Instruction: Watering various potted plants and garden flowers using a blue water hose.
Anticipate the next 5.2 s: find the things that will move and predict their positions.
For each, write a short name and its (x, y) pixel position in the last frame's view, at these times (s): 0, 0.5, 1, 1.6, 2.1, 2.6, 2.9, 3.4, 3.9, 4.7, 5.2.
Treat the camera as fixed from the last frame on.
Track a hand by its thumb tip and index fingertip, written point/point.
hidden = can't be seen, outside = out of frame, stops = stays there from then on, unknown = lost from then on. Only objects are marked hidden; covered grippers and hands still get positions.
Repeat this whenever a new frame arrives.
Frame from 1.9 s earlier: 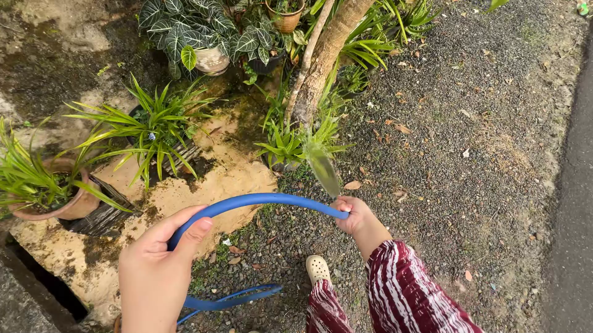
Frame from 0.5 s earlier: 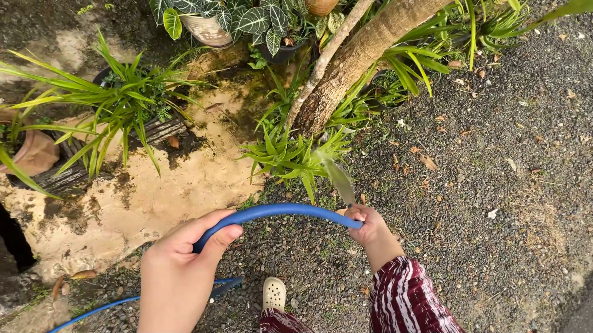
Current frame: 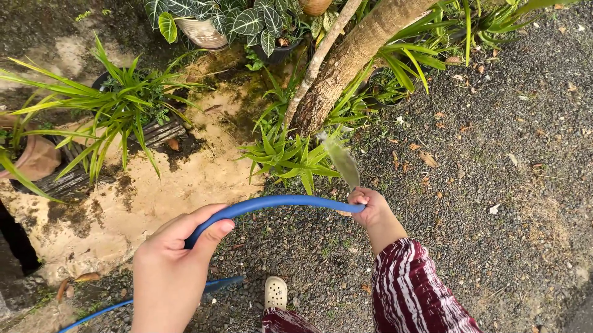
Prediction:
blue water hose: (273, 201) (227, 180) (231, 199) (229, 214) (237, 216) (243, 222) (258, 209) (308, 167) (299, 177) (353, 141) (369, 90)
left hand: (227, 224)/(223, 209) (167, 216)/(158, 202) (174, 227)/(168, 213) (176, 239)/(173, 225) (184, 245)/(180, 230) (195, 249)/(190, 233) (205, 240)/(204, 222) (255, 187)/(253, 171) (254, 192)/(251, 172) (327, 141)/(324, 119) (360, 65)/(357, 41)
right hand: (358, 188)/(358, 190) (329, 172)/(330, 176) (321, 203)/(313, 203) (318, 211)/(317, 213) (333, 209)/(332, 210) (339, 208)/(338, 211) (360, 199)/(356, 198) (414, 169)/(414, 170) (391, 193)/(392, 196) (442, 166)/(441, 166) (443, 124)/(445, 130)

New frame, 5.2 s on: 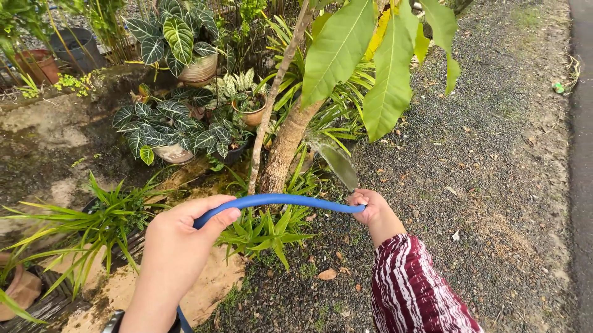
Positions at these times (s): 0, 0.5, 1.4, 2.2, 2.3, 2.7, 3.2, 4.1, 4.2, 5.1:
blue water hose: (278, 199) (196, 183) (73, 321) (5, 240) (9, 240) (25, 260) outside outside outside outside
left hand: (235, 214)/(231, 198) (134, 222)/(128, 208) outside outside outside outside outside unknown
right hand: (356, 189)/(359, 193) (309, 182)/(311, 187) (247, 184)/(247, 195) (259, 119)/(259, 126) (260, 114)/(261, 121) (256, 136)/(254, 144) (251, 155)/(240, 163) (234, 208)/(235, 224) (223, 245)/(223, 258) (220, 302)/(222, 318)

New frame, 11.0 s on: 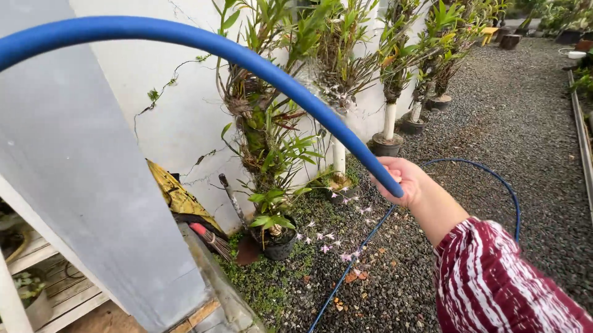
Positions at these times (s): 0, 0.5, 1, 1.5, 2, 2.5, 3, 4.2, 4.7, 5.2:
blue water hose: (195, 37) (336, 259) (313, 204) (277, 119) (331, 153) (356, 162) (361, 166) (355, 206) (341, 186) (352, 149)
right hand: (374, 158)/(379, 164) (398, 148)/(402, 150) (358, 129)/(363, 131) (320, 122)/(326, 125) (327, 136)/(327, 134) (334, 141)/(341, 140) (334, 131)/(339, 133) (311, 138)/(321, 140) (298, 58)/(311, 62) (305, 33)/(316, 36)

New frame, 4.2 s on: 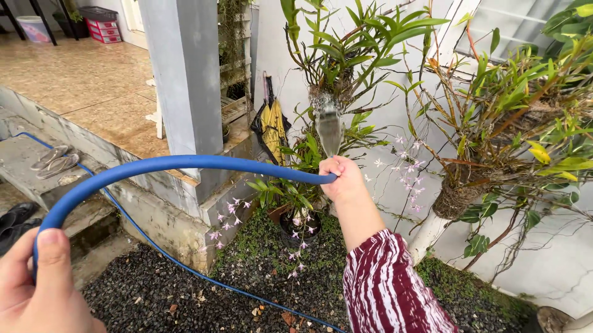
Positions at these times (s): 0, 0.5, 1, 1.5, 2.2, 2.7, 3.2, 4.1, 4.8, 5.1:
blue water hose: (181, 162) (206, 151) (240, 136) (208, 139) (211, 163) (223, 184) (215, 190) (194, 207) (222, 219) (236, 224)
left hand: (48, 234)/(45, 230) (95, 237)/(104, 236) (128, 221)/(126, 215) (105, 198)/(109, 204) (124, 214)/(120, 208) (151, 222)/(146, 217) (140, 224)/(135, 220) (119, 244)/(112, 240) (160, 236)/(154, 232) (183, 238)/(176, 233)
right hand: (334, 153)/(338, 162) (338, 56)/(346, 65) (386, 40)/(392, 45) (338, 149)/(344, 154) (340, 158)/(345, 162) (344, 190)/(350, 193) (333, 214)/(340, 217) (320, 228)/(320, 229) (329, 251)/(332, 255) (339, 261)/(332, 261)

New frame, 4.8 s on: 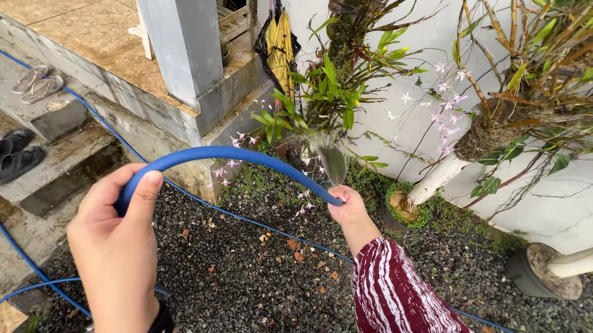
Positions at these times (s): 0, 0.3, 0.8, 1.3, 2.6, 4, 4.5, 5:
blue water hose: (227, 152) (243, 157) (305, 134) (359, 111) (370, 62) (340, 56) (324, 103) (320, 145)
left hand: (156, 175)/(149, 169) (183, 177)/(175, 171) (210, 175)/(196, 163) (254, 183)/(233, 169) (273, 139)/(261, 129) (279, 133)/(267, 126) (308, 148)/(295, 138) (316, 186)/(304, 175)
right hand: (339, 185)/(342, 189) (348, 195)/(342, 195) (432, 102)/(439, 113) (518, 17)/(529, 28) (518, 12)/(525, 15) (457, 46)/(463, 46) (406, 128)/(414, 132) (396, 169)/(402, 174)

